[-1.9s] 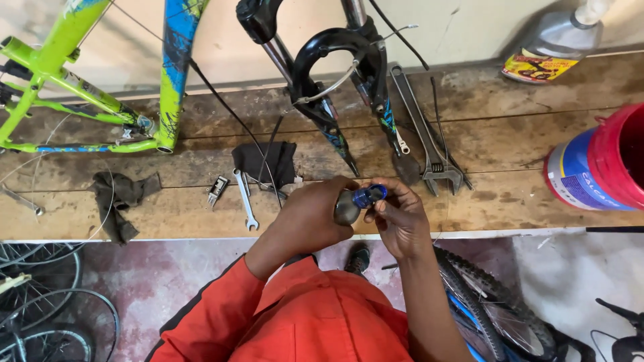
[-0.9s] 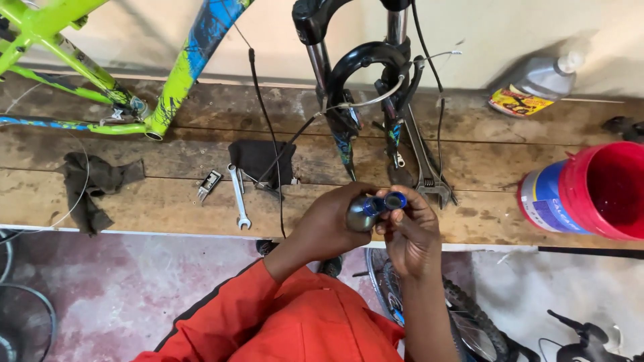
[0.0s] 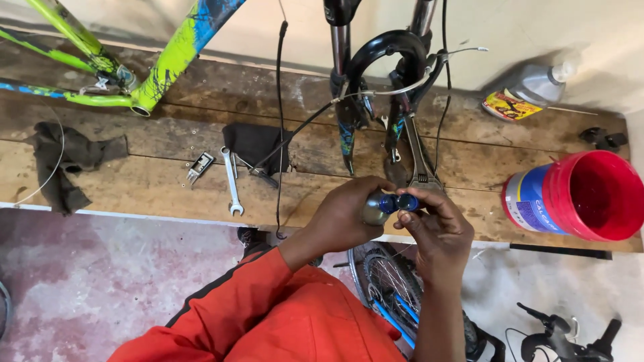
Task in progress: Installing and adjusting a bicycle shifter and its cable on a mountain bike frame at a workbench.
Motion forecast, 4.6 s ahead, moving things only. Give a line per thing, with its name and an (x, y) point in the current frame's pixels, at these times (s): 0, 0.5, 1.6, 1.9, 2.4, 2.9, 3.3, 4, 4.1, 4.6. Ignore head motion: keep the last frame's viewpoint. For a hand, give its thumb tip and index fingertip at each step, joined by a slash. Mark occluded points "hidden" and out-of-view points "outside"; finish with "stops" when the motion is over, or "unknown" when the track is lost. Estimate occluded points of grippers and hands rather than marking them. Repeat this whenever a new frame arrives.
small plastic oil bottle: (377, 209) (376, 210) (365, 195) (366, 189) (365, 204) (356, 210) stops
blue bottle cap: (408, 202) (402, 203) (405, 195) (407, 184) (410, 180) (410, 180) (412, 174) (426, 166) (433, 163) (495, 145)
black cable housing with inner wire: (292, 136) (292, 136) (292, 136) (292, 136) (292, 136) (292, 136) (292, 136) (319, 105) (328, 91) (301, 24)
left hand: (383, 227)/(394, 185) (381, 230)/(393, 187) (379, 211)/(380, 178) (381, 204)/(376, 174) (386, 228)/(379, 187) (365, 243)/(363, 177) (338, 190)/(329, 154) (358, 84)/(363, 78) (382, 65)/(385, 64) (493, 30)/(492, 36)
right hand: (401, 212)/(412, 190) (398, 214)/(409, 195) (402, 205)/(407, 184) (403, 196)/(408, 173) (409, 191)/(412, 168) (411, 189)/(410, 168) (411, 185)/(412, 162) (426, 182)/(428, 154) (432, 180)/(436, 152) (494, 163)/(505, 133)

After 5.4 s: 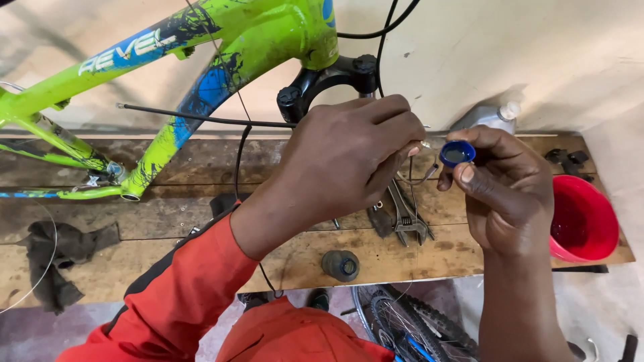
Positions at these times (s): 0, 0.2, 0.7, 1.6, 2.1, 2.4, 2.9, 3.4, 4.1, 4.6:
right hand: (462, 168)/(456, 140) (454, 170)/(459, 141) (457, 167)/(467, 138) (461, 167)/(470, 134) (457, 164)/(466, 132) (454, 162)/(463, 131) (459, 161)/(468, 131) (460, 161)/(467, 132) (460, 167)/(467, 140) (456, 164)/(465, 140)

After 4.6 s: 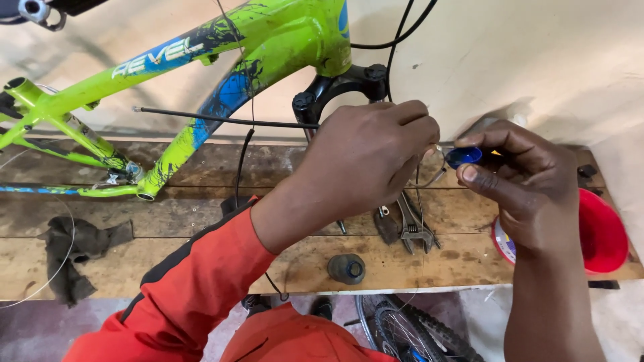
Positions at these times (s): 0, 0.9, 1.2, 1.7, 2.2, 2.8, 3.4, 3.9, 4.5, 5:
left hand: (419, 148)/(419, 144) (420, 152)/(423, 144) (426, 148)/(426, 144) (420, 150)/(424, 144) (420, 151)/(423, 148) (418, 155)/(417, 152) (418, 158)/(420, 151) (416, 158)/(421, 151) (413, 156)/(420, 151) (412, 158)/(411, 156)
right hand: (459, 167)/(467, 145) (457, 164)/(466, 143) (459, 163)/(469, 140) (459, 173)/(466, 152) (456, 177)/(463, 156) stops

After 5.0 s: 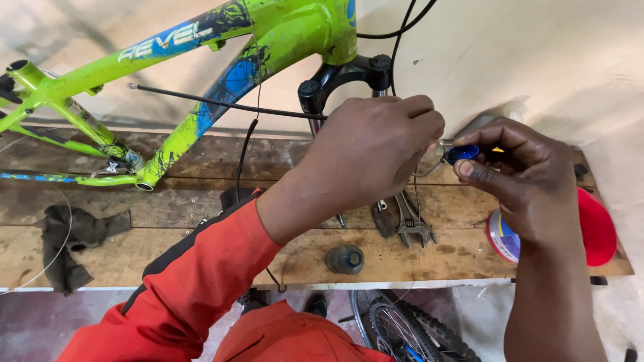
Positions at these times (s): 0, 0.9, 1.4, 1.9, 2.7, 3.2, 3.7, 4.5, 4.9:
blue bottle cap: (463, 153) (462, 152) (460, 153) (470, 149) (465, 145) (462, 156) (455, 182) (420, 193) (391, 208)
black cable housing with inner wire: (277, 112) (275, 112) (275, 112) (276, 112) (284, 117) (277, 113) (280, 116) (284, 129) (282, 129)
left hand: (417, 143)/(416, 141) (416, 143)/(415, 141) (416, 142)/(418, 139) (415, 143)/(420, 140) (419, 145)/(419, 141) (418, 141)/(415, 137) (414, 147)/(417, 140) (419, 161)/(417, 158) (422, 155)/(416, 156)
right hand: (458, 166)/(463, 147) (458, 163)/(462, 148) (456, 164)/(462, 148) (471, 162)/(472, 138) (462, 159)/(474, 137) (455, 166)/(471, 148) (455, 192)/(464, 174) (415, 203)/(427, 188) (387, 212)/(391, 202)

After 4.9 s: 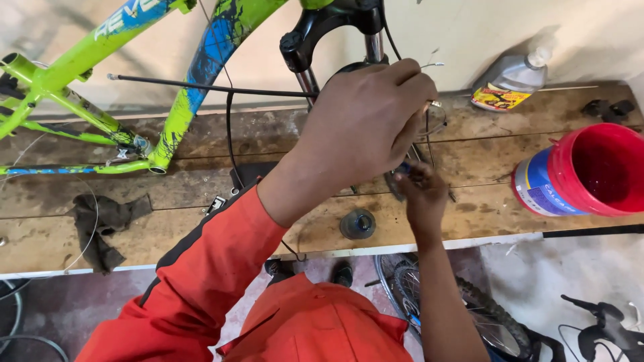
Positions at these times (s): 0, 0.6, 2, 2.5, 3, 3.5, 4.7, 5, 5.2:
blue bottle cap: (402, 171) (378, 195) (381, 209) stops
black cable housing with inner wire: (264, 93) (261, 91) (238, 81) (235, 81) (221, 78) (213, 78) (209, 37) (196, 33) (200, 69)
left hand: (420, 104)/(414, 106) (415, 105)/(411, 105) (396, 111)/(388, 121) (403, 125)/(399, 131) (382, 124)/(385, 128) (389, 110)/(406, 112) (404, 120)/(410, 115) (410, 110)/(440, 97) (371, 108)/(400, 95)
right hand: (398, 175)/(402, 164) (377, 202)/(383, 182) (428, 138)/(413, 156) (438, 139)/(424, 164) (427, 134)/(413, 150) (429, 134)/(410, 148) (420, 125)/(428, 122) (432, 119)/(427, 110) (442, 101)/(439, 110)

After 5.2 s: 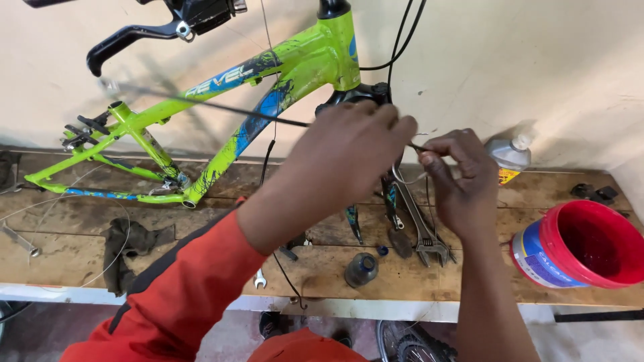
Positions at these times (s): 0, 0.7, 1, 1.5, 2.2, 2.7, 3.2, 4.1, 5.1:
black cable housing with inner wire: (262, 116) (220, 70) (252, 93) (246, 158) (266, 194) (239, 129) (251, 114) (231, 110) (219, 79)
left hand: (374, 150)/(394, 143) (331, 108)/(330, 143) (103, 45)/(99, 123) (40, 245)/outside outside outside unknown
right hand: (426, 153)/(424, 159) (384, 143)/(371, 141) (384, 133)/(374, 139) (390, 127)/(380, 132) (387, 139)/(379, 145) (382, 117)/(368, 126) (388, 117)/(378, 119) (354, 141)/(354, 133) (351, 169)/(363, 184)

